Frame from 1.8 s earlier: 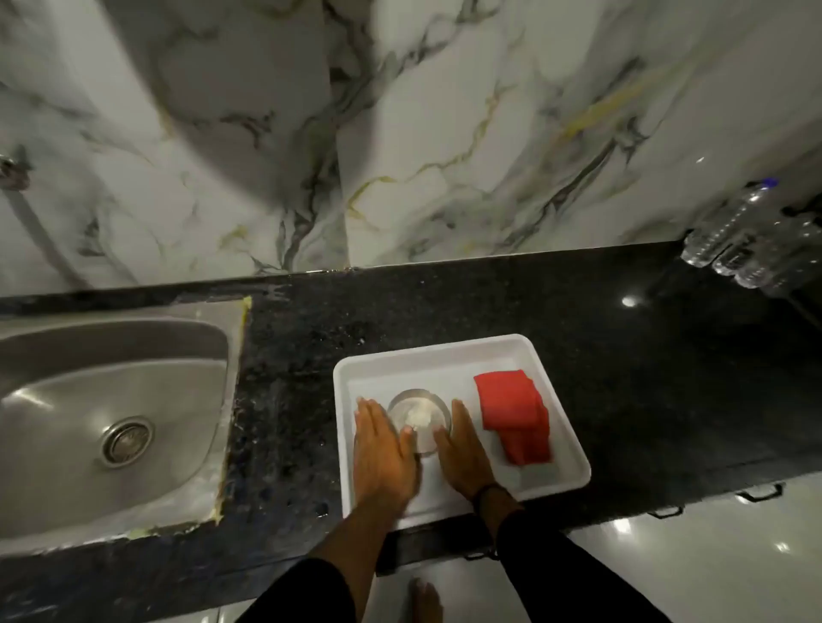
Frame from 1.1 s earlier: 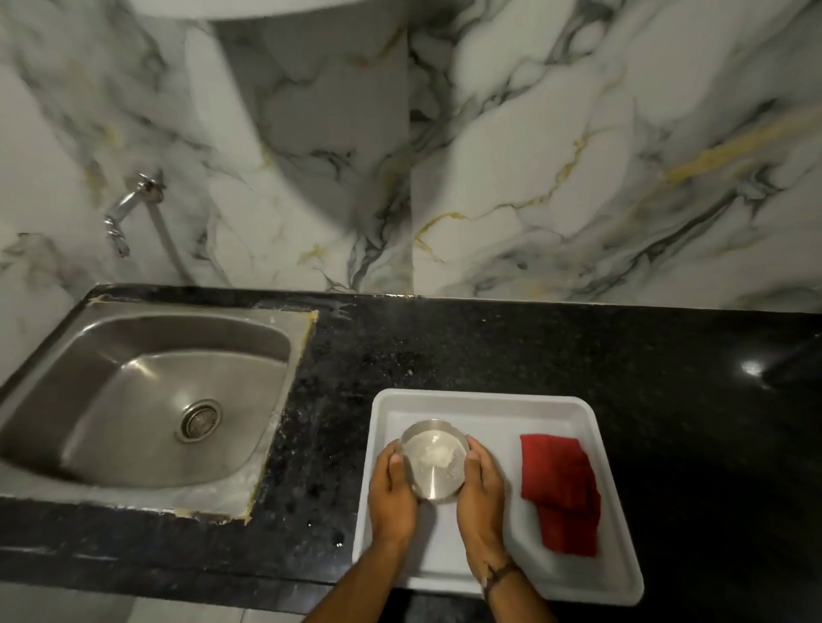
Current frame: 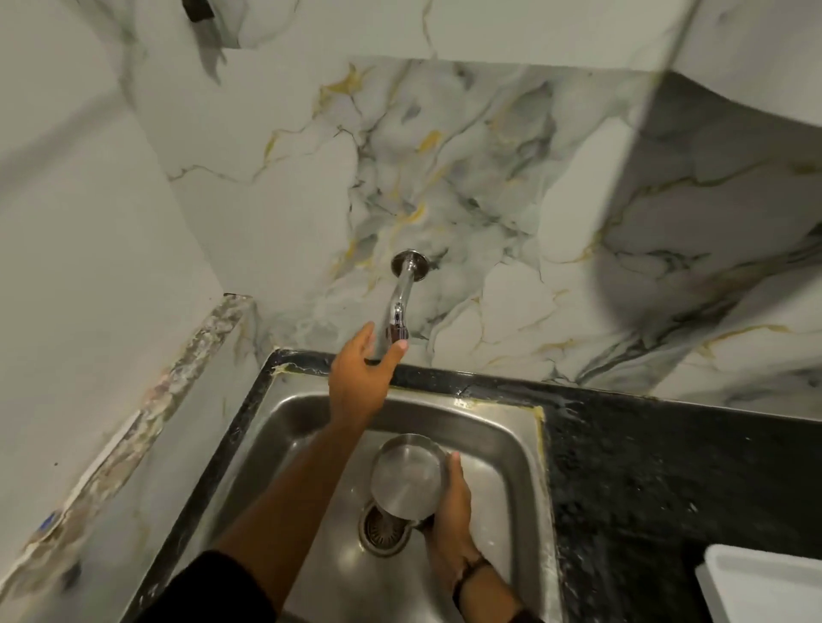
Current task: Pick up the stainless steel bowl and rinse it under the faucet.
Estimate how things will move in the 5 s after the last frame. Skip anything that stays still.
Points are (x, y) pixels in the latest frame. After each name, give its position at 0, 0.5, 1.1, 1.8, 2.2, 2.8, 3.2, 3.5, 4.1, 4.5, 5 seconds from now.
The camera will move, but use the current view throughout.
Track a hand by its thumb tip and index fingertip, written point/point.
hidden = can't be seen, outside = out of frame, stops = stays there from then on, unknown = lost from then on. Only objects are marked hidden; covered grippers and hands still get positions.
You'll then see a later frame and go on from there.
stainless steel bowl: (410, 478) (393, 432) (395, 439) (396, 420) (401, 429) (409, 447) (411, 444) (402, 421) (402, 439) (395, 431) (394, 391)
left hand: (406, 342)/(375, 329) (411, 333)/(398, 339) (410, 338)/(405, 335) (410, 337)/(405, 333) (411, 337)/(406, 332) (411, 339)/(406, 334) (411, 340)/(405, 334) (412, 340)/(406, 335) (418, 334)/(392, 337) (420, 331)/(382, 323) (409, 330)/(380, 329)
right hand: (452, 450)/(418, 453) (426, 409)/(409, 408) (424, 418)/(406, 413) (430, 409)/(418, 400) (435, 420)/(427, 410) (438, 428)/(440, 422) (442, 423)/(439, 417) (434, 418)/(424, 411) (433, 420)/(427, 409) (382, 435)/(382, 419) (389, 420)/(379, 384)

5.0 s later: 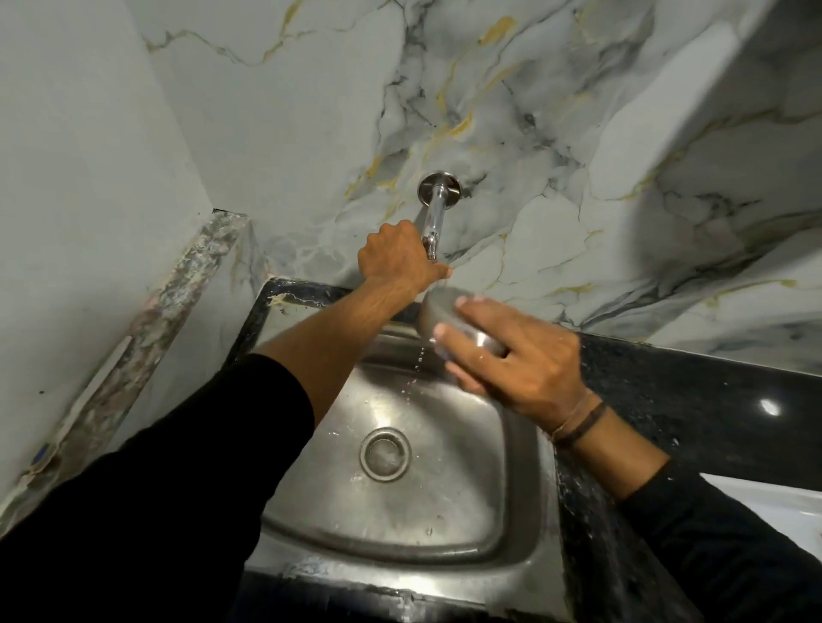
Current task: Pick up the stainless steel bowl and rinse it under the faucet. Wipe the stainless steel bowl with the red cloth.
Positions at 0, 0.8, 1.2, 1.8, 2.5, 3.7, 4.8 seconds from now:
stainless steel bowl: (456, 324) (602, 546) outside outside outside (416, 458) (416, 422)
red cloth: hidden outside outside outside outside (412, 478) (406, 420)
chrome faucet handle: (429, 248) (427, 265) stops
left hand: (441, 261)/(411, 258) (571, 493)/(583, 507) outside/(821, 576) outside (805, 599)/(805, 574) (396, 418)/(419, 419) (402, 388)/(417, 393)
right hand: (450, 355)/(441, 316) (639, 525)/(630, 507) outside outside outside (435, 497)/(415, 493) (428, 435)/(415, 421)

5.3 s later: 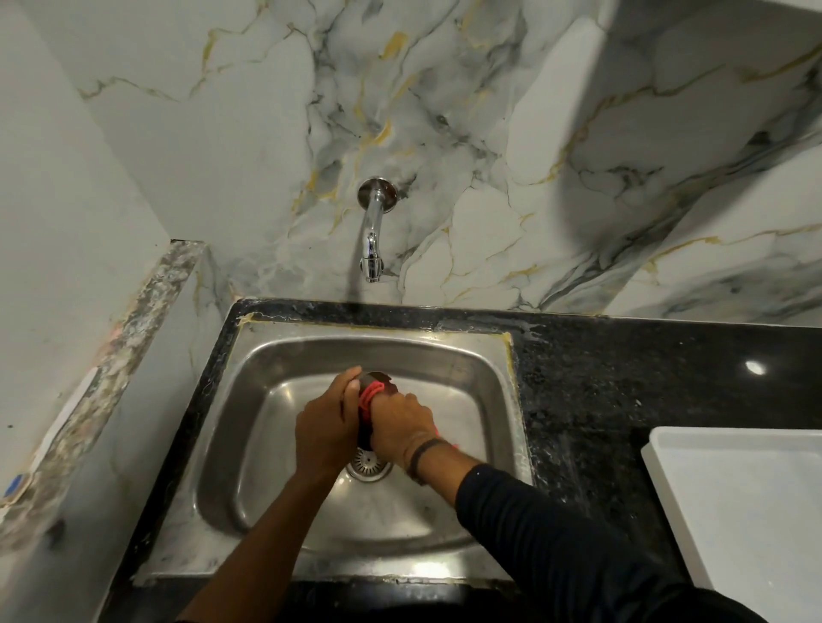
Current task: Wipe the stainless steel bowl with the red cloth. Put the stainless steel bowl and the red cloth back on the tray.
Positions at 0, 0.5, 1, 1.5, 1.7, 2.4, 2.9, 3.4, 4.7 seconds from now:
stainless steel bowl: (371, 401) (352, 384) (371, 383) (368, 382) (358, 390) (325, 407) (326, 384) (375, 378) (776, 524)
red cloth: (372, 397) (392, 390) (366, 415) (359, 403) (370, 446) (392, 396) (383, 410) (438, 444) outside
left hand: (349, 382)/(355, 367) (345, 375)/(343, 353) (352, 372)/(351, 351) (351, 375)/(352, 354) (332, 376)/(336, 361) (294, 369)/(316, 378) (274, 388)/(284, 380) (341, 387)/(340, 373) (736, 510)/(736, 489)
right hand: (376, 432)/(374, 416) (395, 407)/(384, 411) (360, 432)/(349, 423) (361, 429)/(353, 415) (364, 446)/(352, 433) (389, 387)/(382, 378) (380, 399)/(371, 390) (450, 438)/(443, 422) outside

